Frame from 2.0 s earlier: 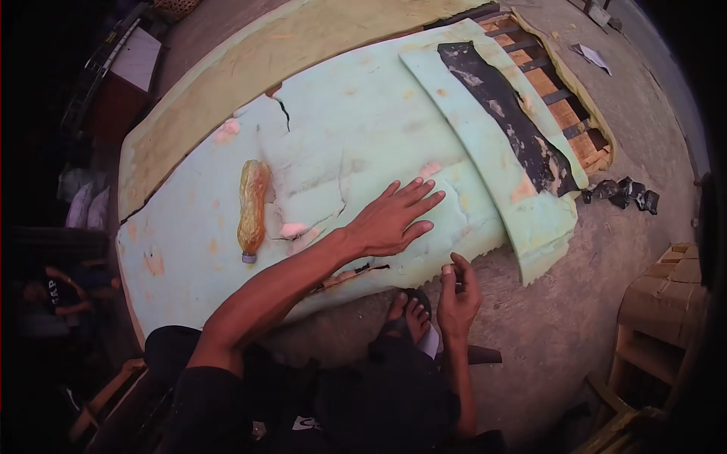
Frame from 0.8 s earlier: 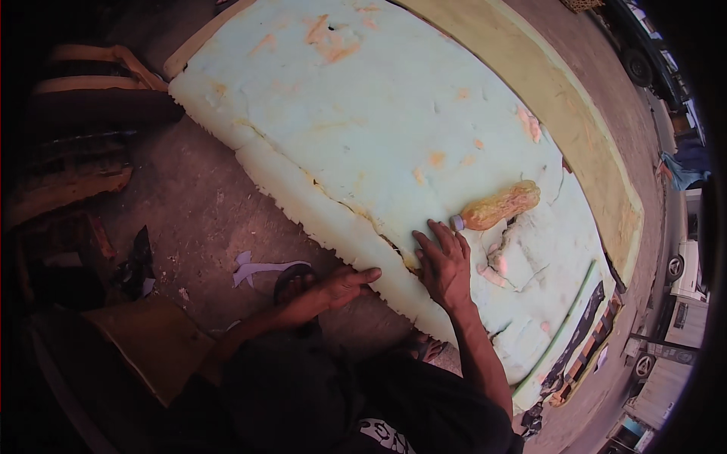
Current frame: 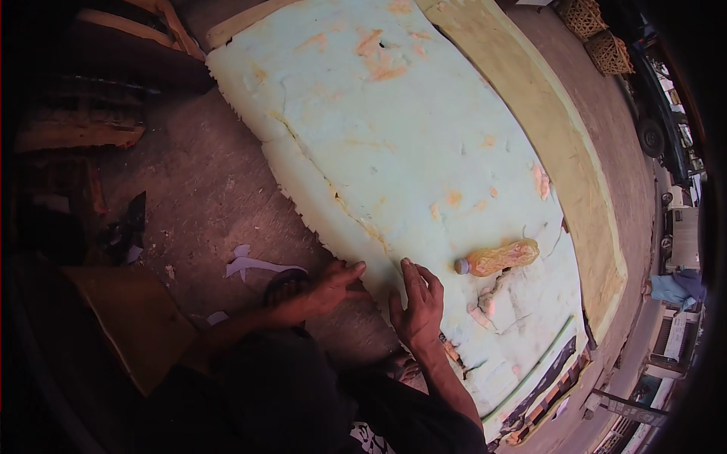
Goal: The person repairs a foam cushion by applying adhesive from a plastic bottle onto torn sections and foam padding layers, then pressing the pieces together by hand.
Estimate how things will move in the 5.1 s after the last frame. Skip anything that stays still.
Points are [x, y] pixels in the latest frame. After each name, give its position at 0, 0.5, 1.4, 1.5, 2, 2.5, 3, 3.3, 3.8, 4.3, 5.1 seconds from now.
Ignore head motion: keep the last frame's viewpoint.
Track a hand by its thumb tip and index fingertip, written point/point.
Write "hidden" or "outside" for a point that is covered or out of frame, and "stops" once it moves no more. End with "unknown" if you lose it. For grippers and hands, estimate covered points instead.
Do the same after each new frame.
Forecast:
left hand: [363, 266]/[373, 259] [330, 216]/[340, 212] [262, 142]/[287, 138] [264, 135]/[287, 131] [289, 127]/[289, 120] [242, 69]/[216, 64] [239, 57]/[222, 54] [231, 58]/[216, 53] [229, 51]/[224, 60] [322, 138]/[328, 111] [321, 9]/outside
right hand: [397, 293]/[407, 262] [381, 237]/[393, 221] [311, 156]/[325, 122] [292, 144]/[307, 109] [292, 145]/[299, 114] [327, 168]/[352, 130] [337, 200]/[357, 160] [335, 206]/[354, 163] [328, 207]/[342, 172] [341, 194]/[362, 161] [450, 103]/[460, 100]

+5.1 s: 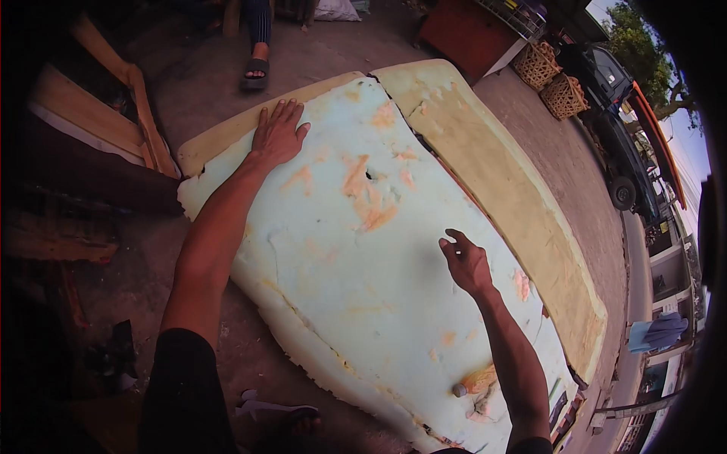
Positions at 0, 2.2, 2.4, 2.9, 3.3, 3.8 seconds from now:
left hand: [303, 124]/[295, 104] [479, 364]/[501, 342] [468, 390]/[480, 380] [464, 381]/[476, 371] [472, 379]/[478, 369] [472, 386]/[479, 367]
right hand: [443, 242]/[450, 231] [511, 434]/[514, 425] [486, 418]/[490, 409] [470, 409]/[474, 398] stops

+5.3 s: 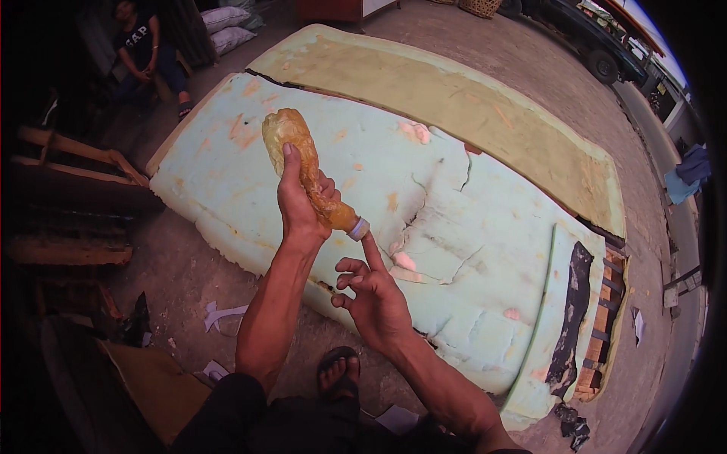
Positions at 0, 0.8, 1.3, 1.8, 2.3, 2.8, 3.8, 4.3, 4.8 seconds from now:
left hand: [283, 142]/[309, 166] [388, 231]/[409, 214] [379, 223]/[392, 218] [386, 219]/[393, 214] [388, 204]/[391, 203] [349, 188]/[335, 163] [323, 162]/[297, 168] [400, 231]/[383, 232] [396, 236]/[377, 231]
right hand: [357, 283]/[360, 236] [475, 228]/[484, 209] [414, 245]/[403, 218] [413, 257]/[400, 230] [403, 227]/[402, 208] [436, 256]/[457, 231] [397, 250]/[400, 200] [425, 244]/[433, 218] [429, 236]/[417, 211]

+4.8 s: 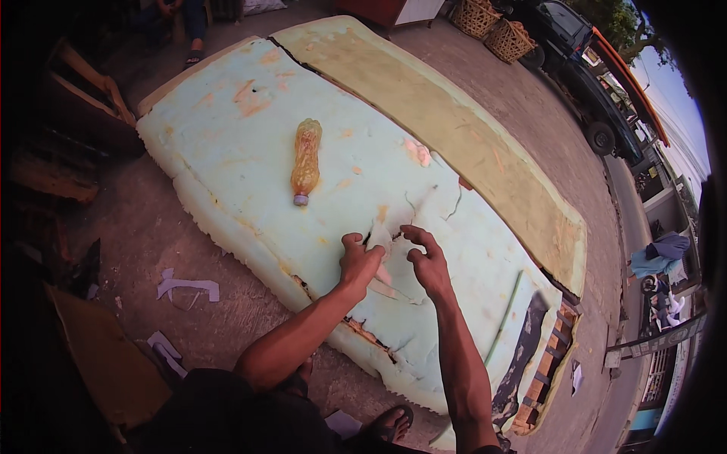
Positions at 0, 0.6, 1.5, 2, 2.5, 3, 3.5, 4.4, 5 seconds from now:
plastic bottle of amber glue: [306, 161] [306, 161] [306, 161] [316, 148] [320, 162] stops
left hand: [378, 248]/[359, 237] [368, 242]/[362, 240] [355, 239]/[348, 236] [331, 146]/[323, 146] [313, 131]/[323, 152] [331, 179]/[310, 139] [380, 233]/[390, 222] [392, 210]/[393, 210] [397, 210]/[394, 212]
right hand: [411, 255]/[405, 229] [391, 238]/[373, 232] [430, 290]/[400, 271] [401, 293]/[396, 262] [343, 273]/[355, 233] [441, 274]/[445, 227] [439, 279]/[445, 246] [412, 237]/[415, 217] [392, 242]/[401, 214]

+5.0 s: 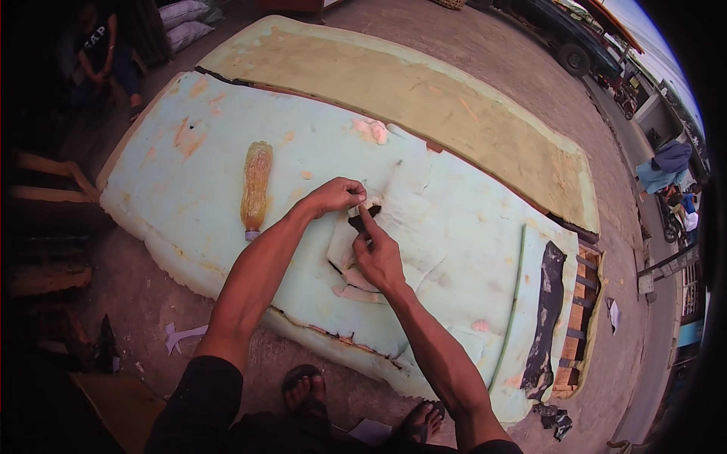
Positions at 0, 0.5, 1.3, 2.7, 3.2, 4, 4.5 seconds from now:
plastic bottle of amber glue: [257, 188] [257, 188] [257, 188] [257, 188] [257, 188] [264, 193] [279, 179]
left hand: [364, 200]/[362, 203] [362, 198]/[365, 199] [362, 217]/[362, 215] [344, 264]/[349, 251] [283, 203]/[266, 183] [242, 170]/[270, 190] [294, 184]/[273, 186]
right hand: [363, 240]/[365, 205] [385, 226]/[358, 201] [388, 247]/[401, 214] [362, 287]/[369, 250] [422, 302]/[434, 267] [303, 312]/[325, 267] [357, 322]/[356, 261]

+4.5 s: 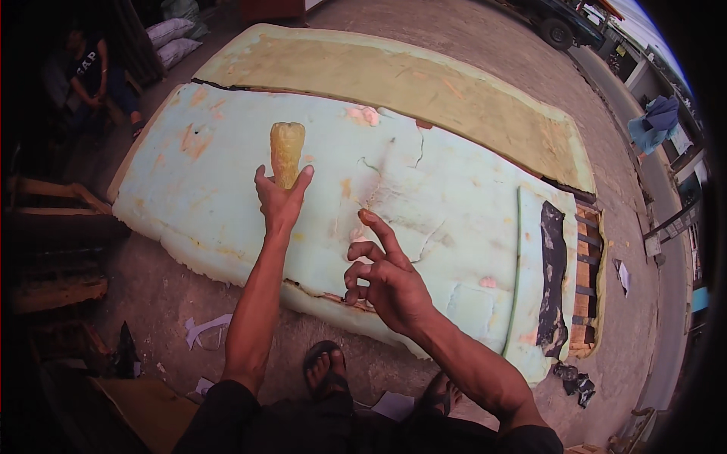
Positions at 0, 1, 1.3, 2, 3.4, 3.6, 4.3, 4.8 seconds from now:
plastic bottle of amber glue: [285, 163] [297, 168] [297, 168] [297, 168] [297, 168] [298, 166] [308, 171] [294, 175]
left hand: [300, 164]/[280, 171] [410, 251]/[406, 247] [410, 254]/[405, 250] [396, 265]/[395, 246] [355, 209]/[340, 194] [304, 161]/[275, 152] [306, 145]/[315, 160] [375, 260]/[379, 247]
right hand: [366, 270]/[361, 219] [428, 248]/[435, 232] [409, 271]/[423, 249] [406, 275]/[424, 248] [382, 307]/[396, 272] [375, 302]/[383, 270] [335, 252]/[337, 225] [435, 270]/[412, 250]

